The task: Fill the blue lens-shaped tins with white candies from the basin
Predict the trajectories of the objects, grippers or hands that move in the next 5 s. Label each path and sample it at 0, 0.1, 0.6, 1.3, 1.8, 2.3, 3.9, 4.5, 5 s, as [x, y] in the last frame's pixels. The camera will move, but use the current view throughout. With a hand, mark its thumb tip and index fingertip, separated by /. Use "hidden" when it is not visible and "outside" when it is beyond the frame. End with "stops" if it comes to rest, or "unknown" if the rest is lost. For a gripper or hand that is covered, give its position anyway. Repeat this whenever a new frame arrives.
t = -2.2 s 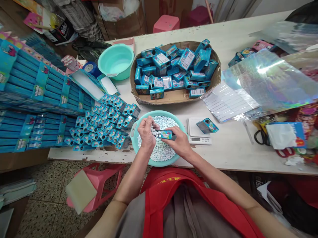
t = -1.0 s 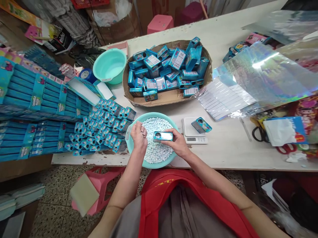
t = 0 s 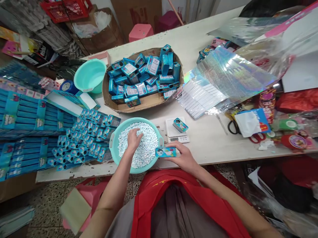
blue candy tin: [180, 125] [180, 125] [157, 118] [104, 162] [86, 167] stops
blue candy tin: [166, 152] [181, 158] [189, 132] [179, 126] [179, 126] [159, 131] [102, 164] stops
blue candy tin: hidden hidden hidden hidden hidden hidden [160, 88] [157, 84] [142, 143]
left hand: [142, 129]/[140, 128] [149, 128]/[148, 124] [157, 123]/[154, 119] [106, 167]/[96, 162] [143, 140]/[144, 137] [139, 124]/[147, 124] unknown
right hand: [165, 157]/[166, 148] [179, 162]/[180, 153] [185, 135]/[191, 130] [196, 133]/[200, 131] [181, 132]/[188, 125] [156, 135]/[156, 129] [160, 93]/[161, 86] [158, 89]/[159, 83] [140, 145]/[143, 138]

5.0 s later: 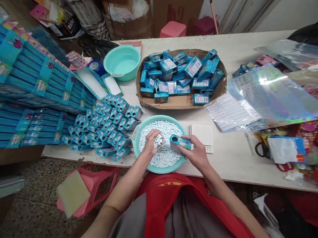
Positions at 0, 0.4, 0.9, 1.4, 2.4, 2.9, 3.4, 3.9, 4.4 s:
blue candy tin: [180, 143] [168, 145] [173, 142] [173, 144] [177, 144] [168, 146] [171, 144] stops
left hand: [160, 131]/[160, 133] [161, 125]/[160, 128] [164, 123]/[162, 128] [168, 124]/[167, 128] [163, 136]/[161, 138] [157, 128]/[157, 130] [161, 125]/[160, 130] stops
right hand: [178, 144]/[181, 138] [166, 147]/[167, 141] [167, 145]/[170, 139] [169, 145]/[172, 139] [175, 148]/[179, 140] [164, 149]/[167, 142] [166, 148]/[169, 141] stops

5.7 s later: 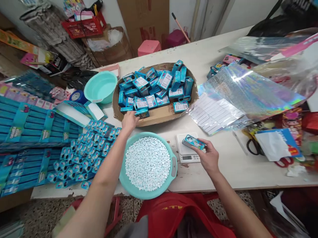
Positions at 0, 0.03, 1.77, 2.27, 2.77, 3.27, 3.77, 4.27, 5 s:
blue candy tin: [142, 114] [142, 113] [163, 169] [148, 168] [152, 175] [147, 169] [148, 165] [147, 169] [147, 169]
left hand: [138, 119]/[136, 114] [139, 117]/[136, 113] [152, 152]/[150, 152] [145, 152]/[145, 154] [142, 150]/[142, 151] [135, 149]/[136, 152] [137, 148]/[137, 150] [138, 148]/[139, 150] [140, 150]/[141, 152]
right hand: [192, 145]/[197, 139] [192, 144]/[198, 139] [169, 158]/[171, 155] [156, 167]/[162, 159] [152, 174]/[155, 166] [147, 170]/[150, 162] [147, 167]/[149, 159] stops

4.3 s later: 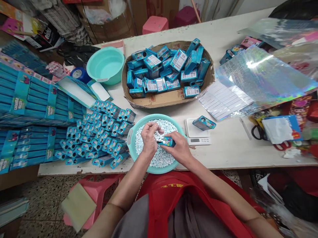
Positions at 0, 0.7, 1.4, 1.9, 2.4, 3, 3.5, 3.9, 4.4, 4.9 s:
blue candy tin: [204, 124] [204, 124] [204, 124] [204, 124] [204, 124] [204, 124] [204, 124] [205, 113] [181, 131] [174, 138]
blue candy tin: [166, 141] [166, 142] [173, 139] [164, 142] [165, 140] [164, 140] [194, 147] [217, 133] [204, 124] [204, 124]
left hand: [157, 122]/[156, 125] [160, 123]/[160, 126] [164, 134]/[163, 134] [151, 127]/[151, 130] [152, 123]/[152, 127] [156, 121]/[154, 125] [167, 127]/[166, 124] [203, 116]/[204, 110] [178, 129]/[176, 123] [153, 127]/[159, 128]
right hand: [162, 143]/[164, 136] [161, 142]/[163, 135] [169, 142]/[173, 134] [161, 145]/[163, 138] [160, 144]/[163, 137] [160, 143]/[163, 136] [197, 151]/[199, 141] [214, 133]/[220, 129] [186, 138]/[189, 129] [173, 144]/[178, 137]

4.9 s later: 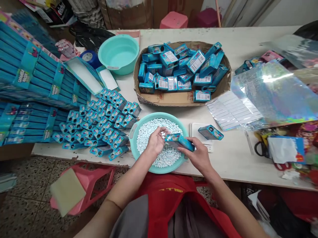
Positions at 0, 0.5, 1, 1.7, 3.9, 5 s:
blue candy tin: [179, 141] [165, 128] [127, 91] [130, 97] stops
blue candy tin: [211, 133] [211, 133] [211, 133] [211, 132] [75, 150] hidden
blue candy tin: [161, 83] [161, 83] [161, 83] [161, 83] [156, 83] [178, 148]
left hand: [160, 126]/[165, 128] [166, 130]/[164, 120] [139, 90]/[130, 87] [164, 139]/[163, 137] [83, 147]/[76, 149] [159, 126]/[161, 129]
right hand: [178, 147]/[183, 140] [183, 143]/[190, 131] [239, 151]/[244, 151] [209, 132]/[216, 130] [158, 92]/[155, 78] [173, 150]/[179, 144]

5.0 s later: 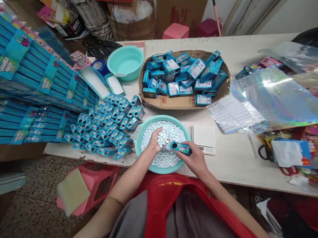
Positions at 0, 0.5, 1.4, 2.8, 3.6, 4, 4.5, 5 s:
blue candy tin: [180, 148] [171, 146] [172, 142] [173, 145] [174, 142] [173, 143] [176, 140] [182, 139]
left hand: [163, 128]/[164, 131] [164, 125]/[163, 128] [166, 122]/[165, 127] [163, 129]/[162, 132] [164, 122]/[164, 130] [165, 121]/[165, 130] [157, 117]/[158, 127] [163, 119]/[163, 129]
right hand: [176, 150]/[181, 145] [168, 148]/[172, 141] [167, 145]/[170, 137] [169, 149]/[173, 141] [166, 146]/[170, 138] [169, 146]/[172, 138] [173, 144]/[177, 136] [179, 143]/[183, 135]

